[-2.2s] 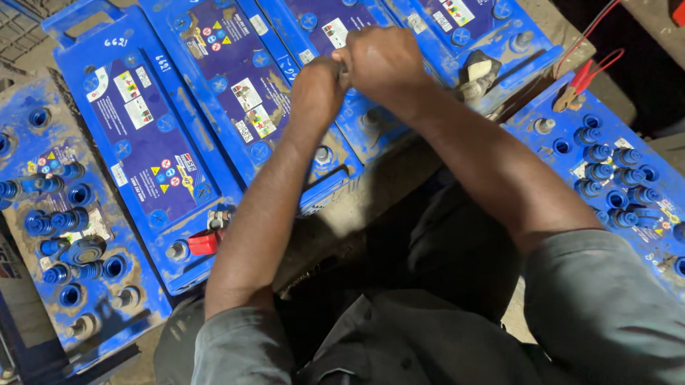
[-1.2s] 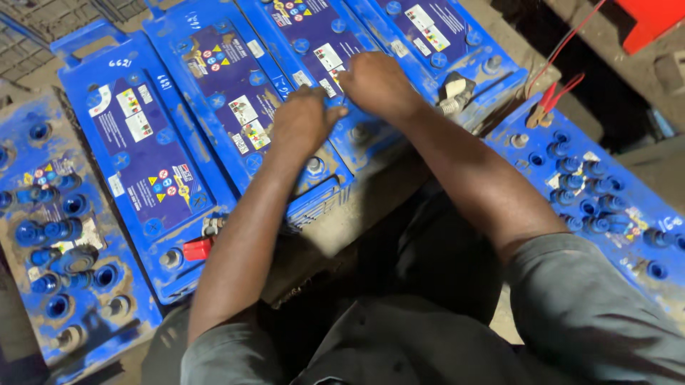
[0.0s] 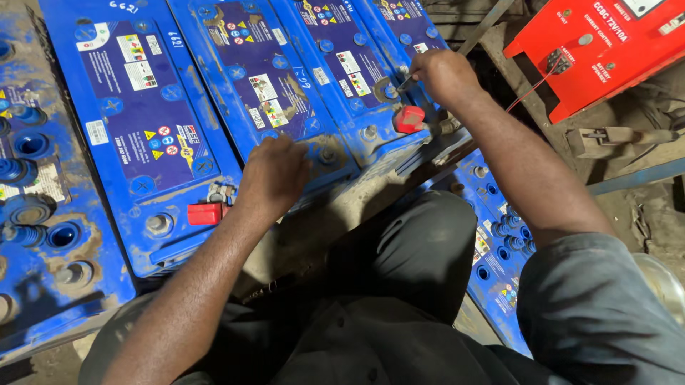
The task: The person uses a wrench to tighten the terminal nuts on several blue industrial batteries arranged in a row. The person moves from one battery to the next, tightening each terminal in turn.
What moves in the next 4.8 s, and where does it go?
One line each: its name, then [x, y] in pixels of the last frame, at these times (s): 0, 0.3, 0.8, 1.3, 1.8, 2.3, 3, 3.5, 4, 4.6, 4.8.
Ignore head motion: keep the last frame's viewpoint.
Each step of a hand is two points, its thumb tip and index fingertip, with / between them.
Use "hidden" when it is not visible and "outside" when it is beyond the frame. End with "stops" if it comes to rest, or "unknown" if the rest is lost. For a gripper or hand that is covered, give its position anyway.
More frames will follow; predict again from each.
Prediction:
left hand: [307, 164]/[301, 160] [310, 170]/[301, 162] [309, 173]/[308, 166] [313, 187]/[312, 171] [313, 190]/[311, 180] [344, 50]/[329, 49] [304, 178]/[304, 164] [292, 183]/[297, 166] [293, 183]/[296, 172] [295, 185]/[294, 177] [293, 185]/[294, 178]
right hand: [415, 76]/[413, 72] [408, 77]/[404, 73] [401, 74]/[397, 71] [405, 77]/[398, 65] [400, 78]/[414, 71] [412, 79]/[396, 78] [395, 80]/[416, 78] [402, 84]/[404, 77] [408, 97]/[398, 81] [405, 87]/[409, 81] [404, 79]/[408, 78]

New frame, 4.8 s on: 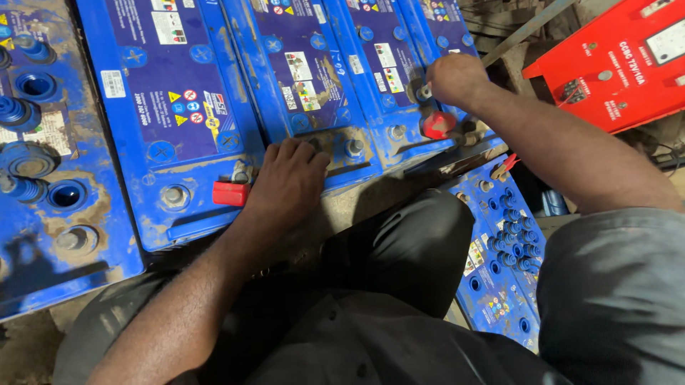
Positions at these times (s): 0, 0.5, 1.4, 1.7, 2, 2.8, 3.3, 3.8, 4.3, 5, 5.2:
flat metal wrench: [425, 91] [422, 89] [420, 93] hidden hidden hidden hidden [425, 89] [433, 68] [444, 38] [435, 28]
left hand: [321, 170]/[322, 164] [317, 172]/[320, 161] [315, 173]/[318, 162] [315, 170]/[316, 161] [309, 184]/[312, 169] [327, 171]/[331, 158] [326, 173]/[328, 153] [321, 170]/[324, 155] [323, 169]/[325, 152] [328, 178]/[335, 164] [333, 175]/[339, 165]
right hand: [433, 84]/[435, 83] [437, 96]/[428, 91] [429, 103]/[421, 89] [429, 99]/[419, 90] [426, 103]/[416, 96] [435, 121]/[423, 92] [430, 93]/[432, 91] [432, 95]/[428, 89] [429, 94]/[436, 85] [452, 48]/[449, 41] [447, 30]/[437, 24]

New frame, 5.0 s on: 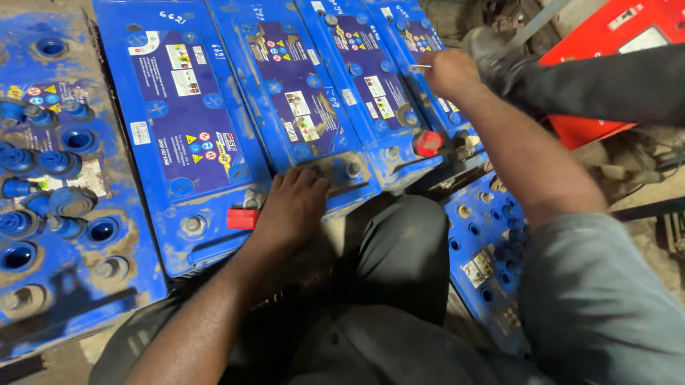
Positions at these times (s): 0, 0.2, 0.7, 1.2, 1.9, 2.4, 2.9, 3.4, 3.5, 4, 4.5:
flat metal wrench: [421, 66] [411, 58] [403, 64] [402, 71] [399, 62] [404, 57] [380, 82] [342, 165] [337, 164] [316, 164] [296, 165]
left hand: [321, 198]/[326, 186] [325, 196]/[330, 186] [335, 190]/[337, 181] [327, 189]/[330, 184] [325, 194]/[328, 182] [330, 192]/[334, 184] [333, 190]/[337, 180] [325, 176]/[315, 162] [325, 176]/[312, 150] [306, 180]/[295, 144] [289, 182]/[280, 141]
right hand: [430, 74]/[426, 68] [422, 59]/[413, 55] [413, 70]/[402, 63] [405, 58]/[415, 52] [403, 63]/[397, 56] [410, 45]/[414, 47] [385, 77]/[388, 75] [348, 140]/[348, 136] [344, 150]/[344, 146] [306, 174]/[301, 162] [291, 171]/[286, 161]

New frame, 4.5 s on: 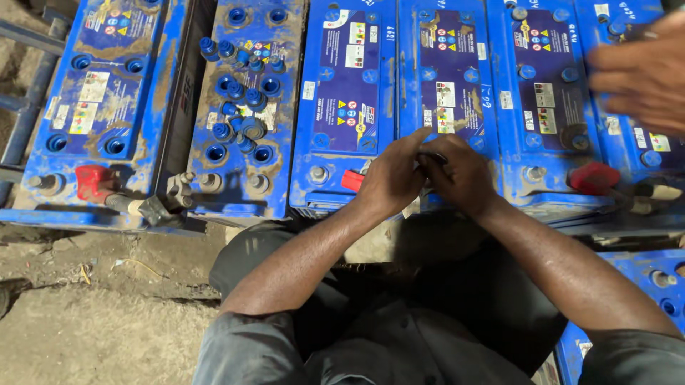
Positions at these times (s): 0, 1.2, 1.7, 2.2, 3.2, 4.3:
flat metal wrench: [431, 156] [427, 165] [330, 102] [367, 149] [377, 149] [341, 128]
short battery cable with red terminal cover: [354, 182] [354, 182] [377, 193] [374, 190] [372, 174] [340, 171]
left hand: [419, 170]/[426, 130] [415, 168]/[421, 138] [347, 115]/[340, 112] [366, 159]/[357, 163] [372, 139]/[363, 145] [337, 116]/[337, 108]
right hand: [424, 160]/[423, 150] [415, 164]/[416, 159] [416, 172]/[416, 162] [387, 171]/[392, 176] [380, 174]/[373, 143] [337, 137]/[351, 132]

